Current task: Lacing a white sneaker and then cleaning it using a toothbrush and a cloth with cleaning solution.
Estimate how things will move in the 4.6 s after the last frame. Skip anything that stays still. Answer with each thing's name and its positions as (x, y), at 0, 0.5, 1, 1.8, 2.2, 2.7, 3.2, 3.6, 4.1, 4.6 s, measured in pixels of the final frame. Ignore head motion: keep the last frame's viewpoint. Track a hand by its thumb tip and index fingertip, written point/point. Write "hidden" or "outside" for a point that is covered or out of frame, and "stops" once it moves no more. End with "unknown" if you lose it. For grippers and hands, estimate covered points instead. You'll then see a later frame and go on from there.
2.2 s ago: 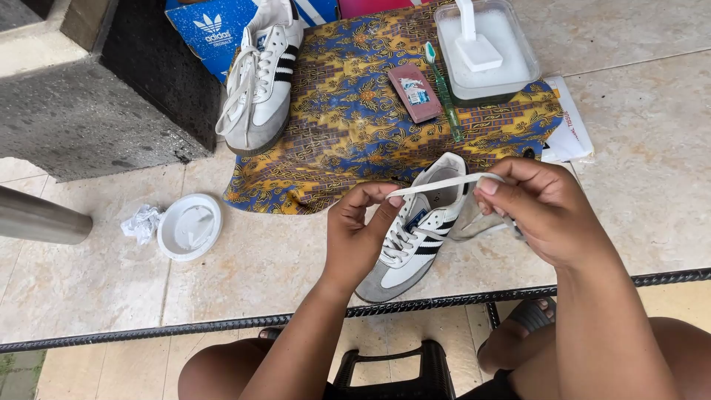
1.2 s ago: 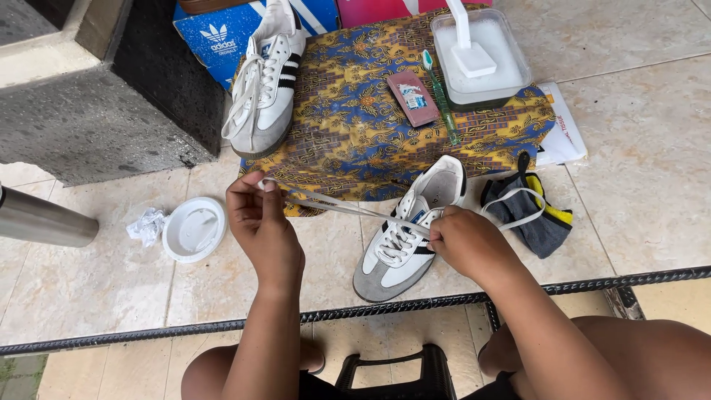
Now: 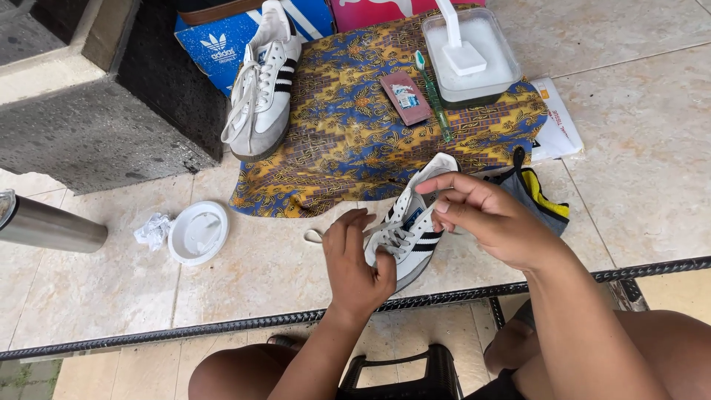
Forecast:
white shoelace: (398, 231) (401, 206) (425, 209) (435, 221) (429, 241) (390, 233) (375, 227) (365, 239) (390, 245) (391, 240)
left hand: (378, 251)/(378, 221) (350, 198)/(356, 195) (360, 219)/(346, 186) (357, 241)/(359, 246) (327, 250)/(311, 234) (382, 214)/(390, 217) (347, 206)/(360, 205) (297, 189)/(296, 202) (381, 222)/(385, 220) (383, 222)/(384, 222)
right hand: (441, 208)/(417, 190) (472, 217)/(447, 212) (515, 179)/(512, 191) (524, 165)/(508, 142) (514, 195)/(482, 163) (396, 226)/(391, 223) (403, 239)/(399, 254) (458, 244)/(433, 232) (414, 223)/(411, 215) (410, 223)/(409, 211)

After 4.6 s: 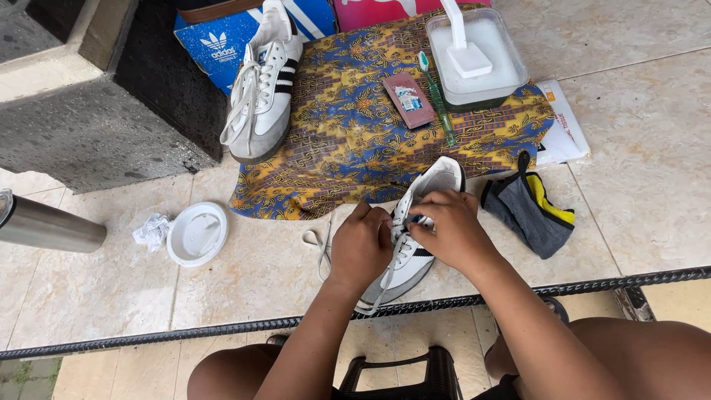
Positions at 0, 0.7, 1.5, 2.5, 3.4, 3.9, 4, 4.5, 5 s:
white shoelace: (394, 244) (397, 240) (403, 233) (396, 226) (412, 221) (396, 243) (395, 244) (393, 245) (399, 247)
left hand: (386, 226)/(387, 226) (399, 223)/(398, 206) (402, 227)/(401, 221) (396, 228)/(398, 220) (401, 230)/(397, 220) (345, 286)/(342, 291) (354, 287)/(354, 280) (356, 272)/(361, 275) (359, 276)/(366, 280)
right hand: (414, 227)/(413, 215) (409, 227)/(410, 224) (411, 229)/(408, 219) (522, 210)/(514, 198) (466, 207)/(459, 205) (441, 210)/(434, 210) (442, 211)/(432, 209) (443, 207)/(431, 204) (448, 209)/(436, 208)

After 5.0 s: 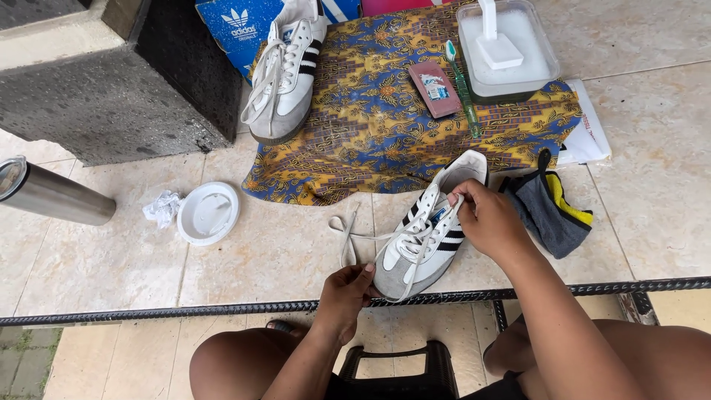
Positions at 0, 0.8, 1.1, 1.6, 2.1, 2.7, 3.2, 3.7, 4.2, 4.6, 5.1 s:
white sneaker with black stripes: (428, 231) (428, 232) (438, 226) (443, 225) (439, 228) (438, 227) (443, 228) stops
white shoelace: (413, 239) (414, 239) (434, 224) (488, 210) (427, 235) (432, 224) (426, 229) (437, 208) (514, 235) (408, 241) (448, 231)
left hand: (371, 265)/(377, 270) (372, 241)/(385, 243) (445, 259)/(396, 201) (445, 261)/(405, 213) (417, 234)/(416, 226) (415, 233)/(413, 235) (414, 223)/(420, 220) (331, 253)/(339, 229) (426, 257)/(417, 285) (229, 202)/(255, 237) (431, 239)/(434, 231)
right hand: (466, 204)/(453, 202) (462, 201)/(455, 199) (479, 196)/(472, 195) (679, 190)/(679, 198) (441, 216)/(441, 216) (470, 203)/(471, 204) (425, 245)/(418, 210) (522, 171)/(511, 164) (634, 176)/(596, 174) (461, 254)/(475, 292) (475, 229)/(469, 228)

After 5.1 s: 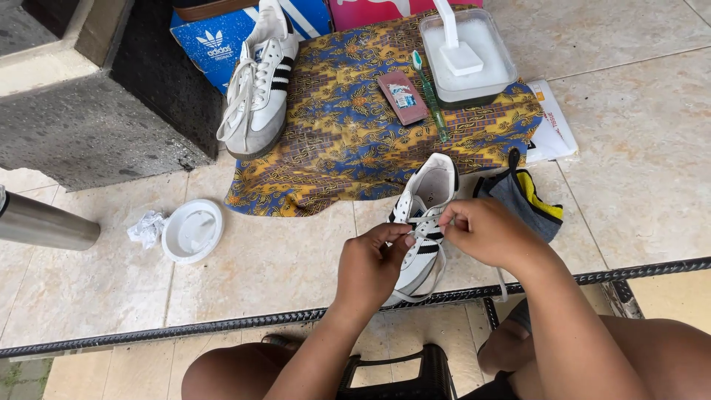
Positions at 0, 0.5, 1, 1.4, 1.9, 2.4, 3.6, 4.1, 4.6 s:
white shoelace: (422, 233) (419, 237) (425, 236) (422, 234) (417, 238) (419, 241) (426, 239) (403, 229) (419, 236)
left hand: (405, 242)/(407, 234) (424, 249)/(421, 243) (409, 232)/(416, 227) (410, 233)/(416, 228) (408, 222)/(424, 208) (413, 228)/(416, 229) (415, 225)/(416, 223) (346, 201)/(344, 190) (414, 221)/(413, 221)
right hand: (448, 230)/(443, 229) (428, 237)/(423, 240) (440, 242)/(436, 247) (428, 242)/(422, 250) (425, 228)/(442, 233) (424, 225)/(424, 204) (444, 216)/(427, 210) stops

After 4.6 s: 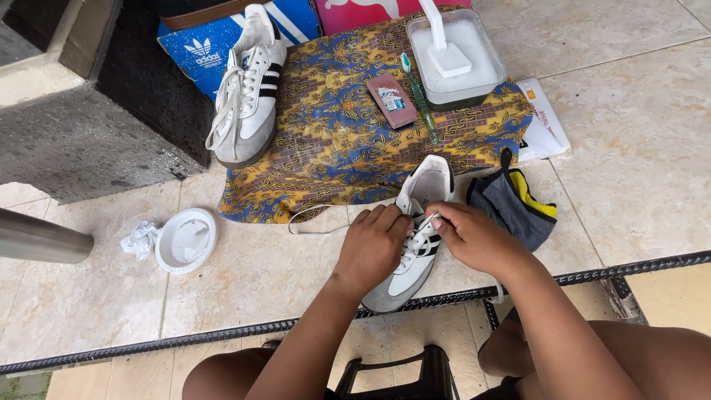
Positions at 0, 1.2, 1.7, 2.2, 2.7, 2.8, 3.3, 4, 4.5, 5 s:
white shoelace: (412, 240) (399, 225) (452, 234) (443, 215) (429, 221) (430, 230) (433, 235) (429, 242) (427, 242) (433, 237)
left hand: (407, 225)/(406, 225) (353, 209)/(352, 204) (456, 255)/(443, 246) (398, 211)/(402, 202) (395, 215)/(398, 210) (398, 230)/(405, 228) (415, 234)/(413, 225) (416, 234)/(414, 228) (415, 235)/(416, 231) (414, 235)/(418, 232)
right hand: (439, 219)/(422, 213) (459, 217)/(446, 212) (489, 233)/(482, 237) (481, 229)/(455, 230) (462, 211)/(450, 203) (461, 214)/(451, 201) (438, 229)/(438, 223) (429, 234)/(434, 234) (428, 234)/(432, 238) (429, 227)/(434, 220)

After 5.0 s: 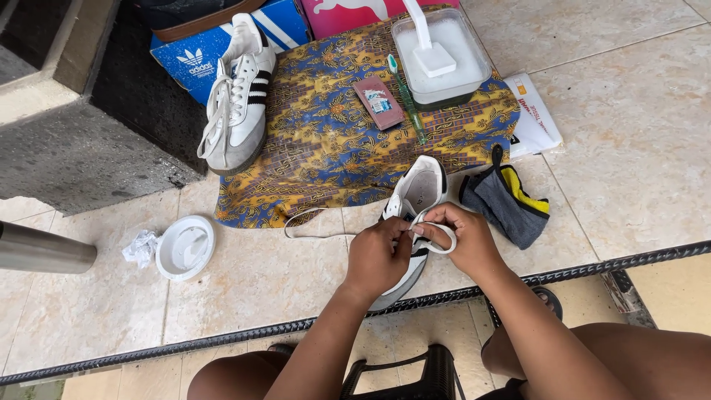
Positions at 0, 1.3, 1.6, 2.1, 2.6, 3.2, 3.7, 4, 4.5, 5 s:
white sneaker with black stripes: (408, 233) (402, 238) (401, 238) (399, 237) (404, 238) (402, 237) (402, 237) (396, 239) stops
white shoelace: (422, 236) (414, 238) (414, 238) (386, 221) (408, 236) (394, 223) (390, 235) (382, 241) (381, 232) (367, 217)
left hand: (404, 234)/(407, 232) (407, 226)/(414, 227) (407, 226)/(412, 229) (278, 190)/(289, 188) (403, 225)/(410, 214) (316, 196)/(316, 189) (379, 235)/(378, 232) (361, 227)/(364, 249) (258, 193)/(275, 191) (333, 182)/(340, 204)
right hand: (418, 226)/(423, 219) (424, 225)/(415, 210) (422, 232)/(418, 212) (428, 241)/(424, 214) (433, 220)/(417, 208) (442, 224)/(424, 216) (411, 223)/(408, 212) (399, 217)/(407, 224) (532, 136)/(530, 164) (366, 230)/(351, 212)

